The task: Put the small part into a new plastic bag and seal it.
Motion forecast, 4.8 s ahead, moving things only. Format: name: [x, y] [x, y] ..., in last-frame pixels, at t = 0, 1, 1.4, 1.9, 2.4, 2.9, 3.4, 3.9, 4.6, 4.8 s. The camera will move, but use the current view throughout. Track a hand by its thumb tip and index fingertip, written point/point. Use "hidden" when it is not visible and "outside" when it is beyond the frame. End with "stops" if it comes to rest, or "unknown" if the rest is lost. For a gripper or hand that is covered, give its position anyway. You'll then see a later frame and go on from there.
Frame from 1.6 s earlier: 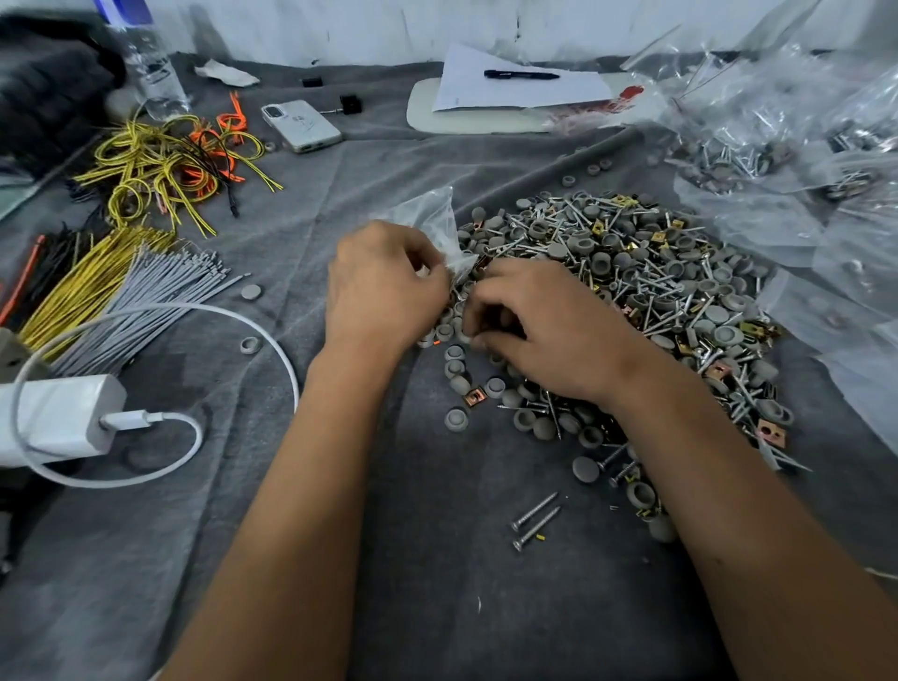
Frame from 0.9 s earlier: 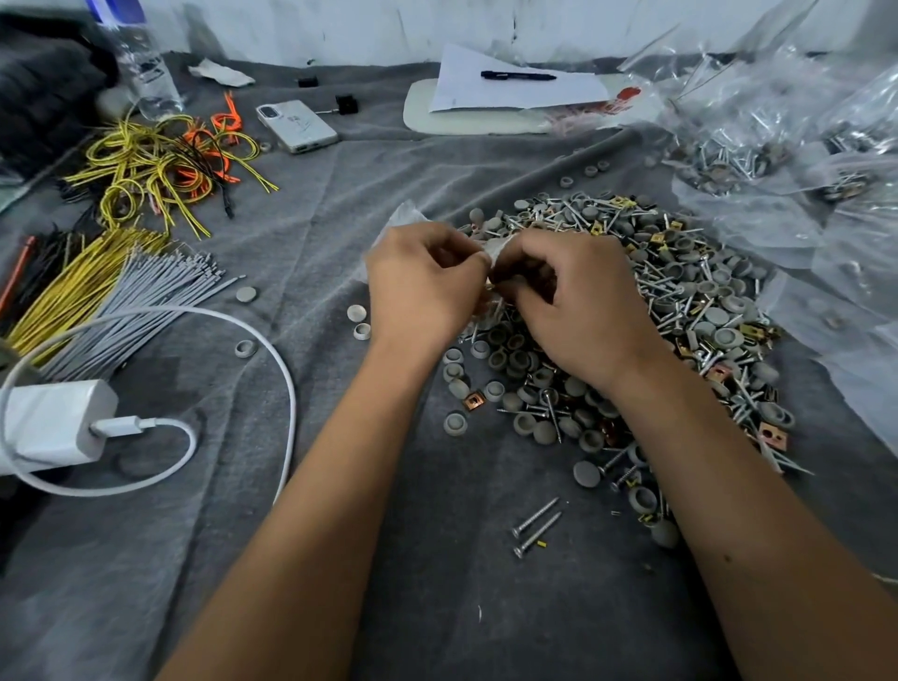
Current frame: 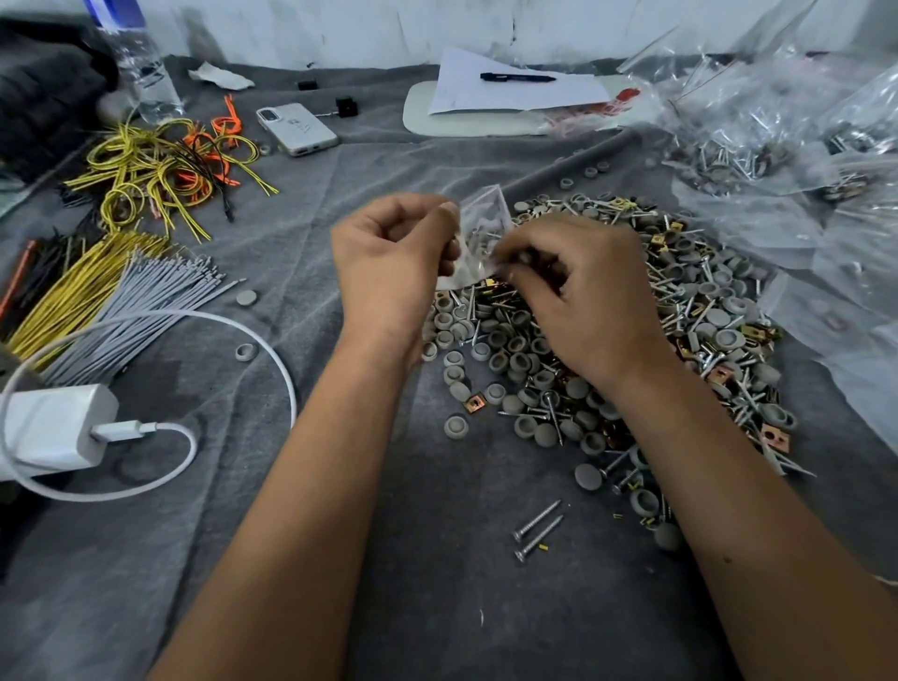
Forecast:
small clear zip bag: [477, 236] [462, 234] [465, 238] [465, 239] [482, 240] [506, 233] [505, 242] [491, 235] [460, 233] [447, 225]
left hand: [447, 221]/[452, 220] [436, 224]/[443, 224] [436, 231]/[441, 232] [440, 230]/[447, 230] [462, 241]/[464, 235] [487, 237]/[490, 230] [482, 243]/[487, 235] [468, 233]/[474, 224] [435, 223]/[440, 219] [423, 221]/[429, 214]
right hand: [501, 263]/[497, 244] [488, 310]/[481, 292] [467, 339]/[458, 322] [462, 344]/[460, 331] [516, 235]/[517, 231] [513, 258]/[506, 237] [526, 248]/[517, 236] [518, 267]/[490, 246] [479, 288]/[489, 276] [441, 391]/[457, 368]

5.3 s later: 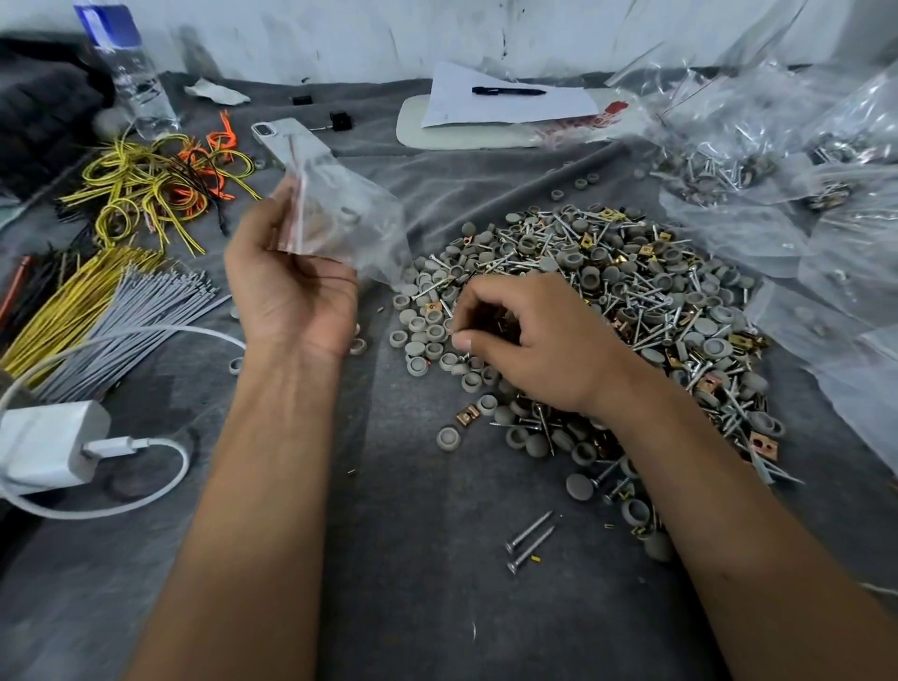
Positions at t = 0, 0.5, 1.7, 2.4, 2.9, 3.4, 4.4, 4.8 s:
small clear zip bag: [344, 213] [468, 265] [485, 268] [444, 234] [354, 223] [322, 208] [360, 214] [483, 262]
gray plastic cap: hidden hidden hidden [447, 362] [444, 370] [440, 386] [482, 283] [503, 263]
left hand: [311, 191]/[317, 176] [447, 253]/[458, 250] [467, 242]/[475, 243] [413, 221]/[420, 220] [319, 203]/[317, 195] [290, 198]/[278, 188] [324, 189]/[335, 172] [462, 260]/[468, 265]
right hand: [456, 337]/[458, 335] [500, 262]/[504, 259] [496, 281]/[487, 269] [492, 273]/[494, 264] [439, 366]/[443, 354] [429, 387]/[429, 367] [485, 281]/[483, 273] [507, 266]/[509, 250]

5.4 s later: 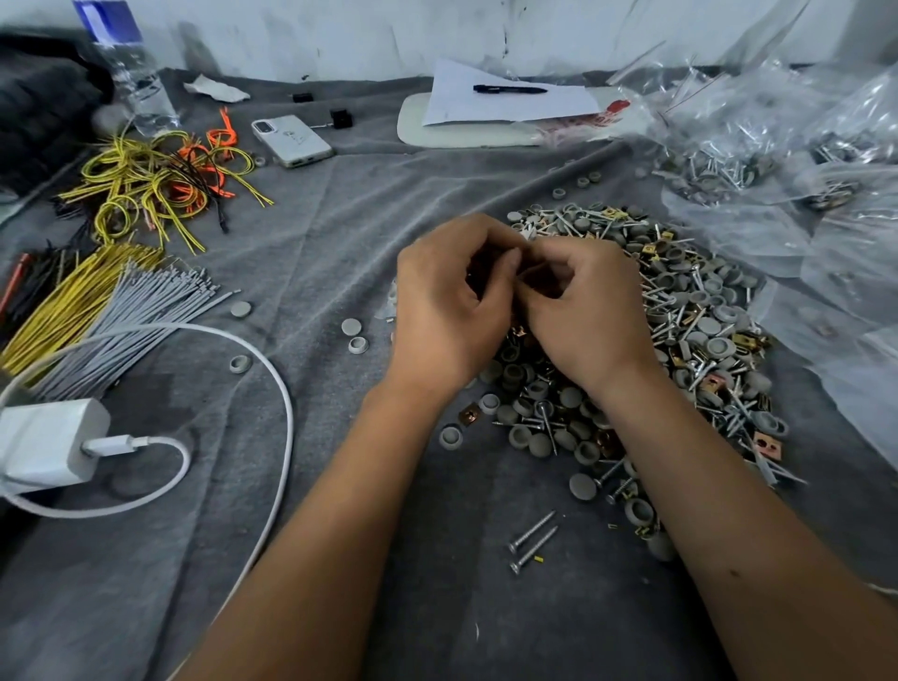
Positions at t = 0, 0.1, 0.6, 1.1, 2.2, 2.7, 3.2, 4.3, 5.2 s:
small clear zip bag: [516, 264] [522, 247] [451, 252] [465, 265] [501, 270] [499, 258] [488, 247] [503, 228] [319, 159]
left hand: [505, 255]/[514, 247] [500, 248]/[512, 243] [417, 235]/[430, 231] [444, 251]/[452, 251] [483, 250]/[490, 247] [469, 233]/[475, 232] [418, 199]/[441, 215] [527, 216]/[481, 248] [284, 165]/[295, 189]
right hand: [508, 273]/[501, 272] [503, 275]/[505, 275] [458, 321]/[476, 312] [455, 373]/[460, 356] [515, 253]/[509, 264] [528, 276]/[536, 260] [530, 244]/[532, 227] [513, 243]/[503, 252] [473, 331]/[451, 307]

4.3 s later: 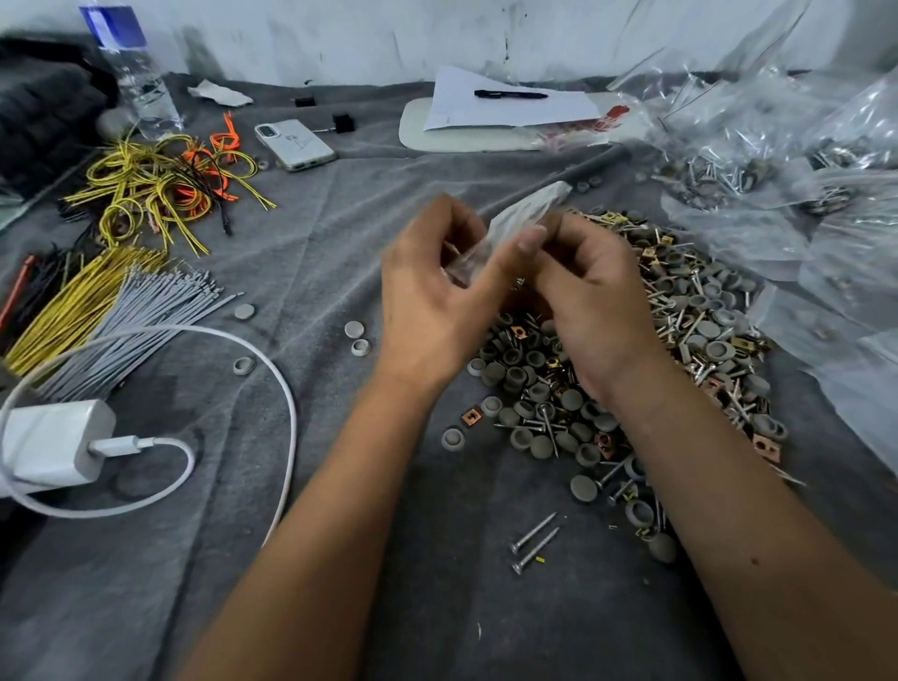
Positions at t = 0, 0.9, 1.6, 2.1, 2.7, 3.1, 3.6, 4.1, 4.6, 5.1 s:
small clear zip bag: [505, 233] [325, 165] [437, 272] [471, 272] [496, 254] [501, 247] [470, 259] [448, 255] [450, 254] [484, 264]
silver screw: hidden hidden [476, 316] [489, 272] hidden hidden hidden hidden hidden hidden
silver screw: hidden hidden hidden hidden hidden hidden hidden [476, 332] [474, 338] [512, 242]
left hand: [529, 221]/[483, 252] [290, 170]/[301, 194] [430, 278]/[437, 286] [459, 280]/[465, 290] [485, 275]/[484, 286] [486, 269]/[485, 281] [446, 246]/[452, 258] [426, 244]/[430, 258] [428, 244]/[433, 259] [469, 259]/[475, 268]
right hand: [515, 248]/[505, 257] [475, 334]/[453, 311] [477, 316]/[477, 305] [505, 278]/[503, 261] [511, 284]/[502, 267] [504, 280]/[504, 262] [494, 278]/[497, 240] [473, 333]/[471, 310] [481, 339]/[472, 322] [519, 249]/[518, 228]

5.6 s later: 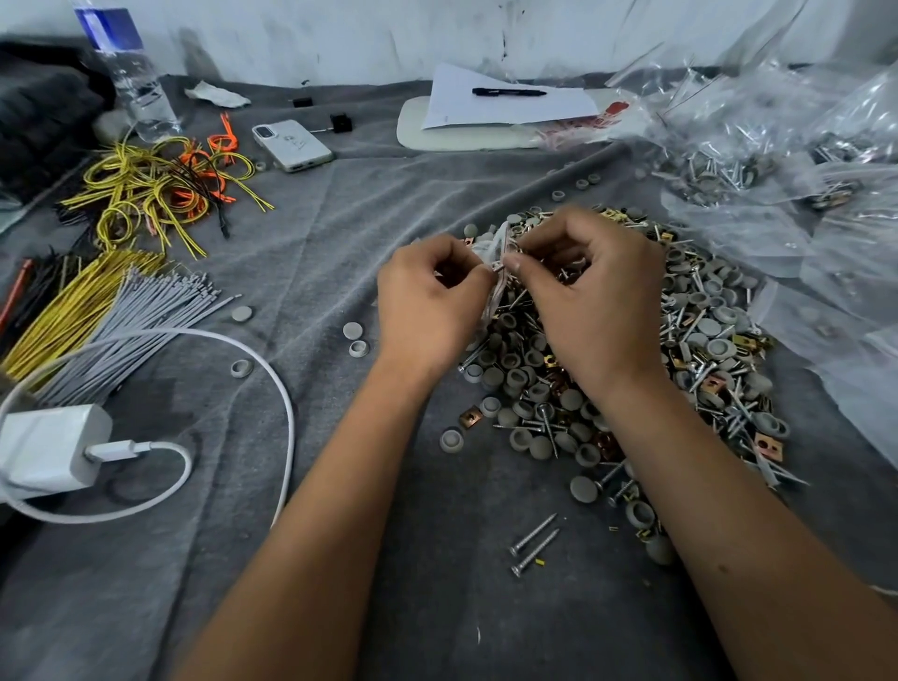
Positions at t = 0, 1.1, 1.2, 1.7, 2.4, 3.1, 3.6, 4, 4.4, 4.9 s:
small clear zip bag: [491, 258] [506, 259] [507, 259] [484, 259] [340, 181] [475, 268] [489, 269] [490, 270] [494, 264] [484, 256]
left hand: [482, 267]/[483, 280] [498, 263]/[503, 276] [501, 263]/[503, 276] [471, 252]/[475, 266] [324, 193]/[335, 203] [467, 274]/[473, 285] [479, 277]/[483, 289] [477, 272]/[481, 284] [482, 270]/[483, 283] [471, 253]/[471, 266]
right hand: [511, 254]/[525, 248] [512, 264]/[518, 248] [517, 260]/[519, 247] [505, 267]/[500, 249] [456, 366]/[452, 354] [504, 265]/[501, 248] [513, 258]/[519, 249] [513, 260]/[521, 255] [508, 260]/[520, 253] [496, 275]/[489, 260]

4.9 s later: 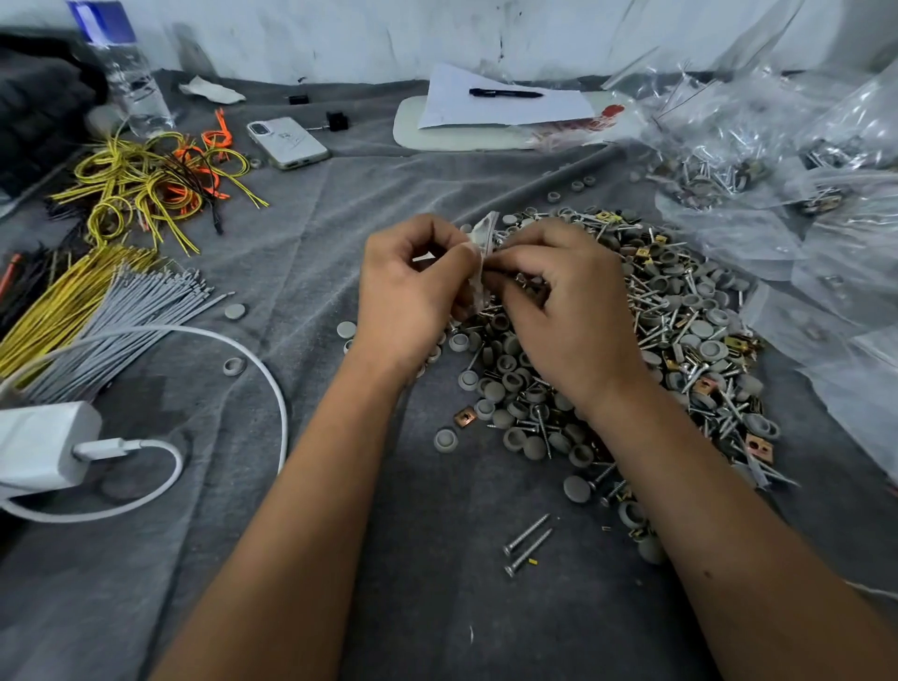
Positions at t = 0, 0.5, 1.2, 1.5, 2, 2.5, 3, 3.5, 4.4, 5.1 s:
small clear zip bag: [480, 256] [443, 252] [441, 252] [442, 251] [490, 271] [492, 267] [489, 268] [491, 267] [496, 264] [376, 222]
silver screw: hidden hidden hidden [468, 300] [520, 237] [510, 243] [505, 258] hidden hidden hidden
left hand: [467, 253]/[467, 265] [427, 241]/[427, 257] [425, 240]/[427, 254] [426, 239]/[430, 255] [487, 275]/[488, 290] [488, 274]/[490, 290] [476, 266]/[483, 276] [478, 266]/[482, 278] [481, 257]/[485, 270] [355, 204]/[353, 203]
right hand: [491, 275]/[484, 259] [465, 356]/[455, 340] [464, 353]/[475, 330] [472, 301]/[478, 293] [530, 241]/[529, 215] [516, 251]/[516, 233] [511, 263]/[510, 249] [508, 260]/[511, 245] [498, 277]/[493, 256] [487, 282]/[487, 278]

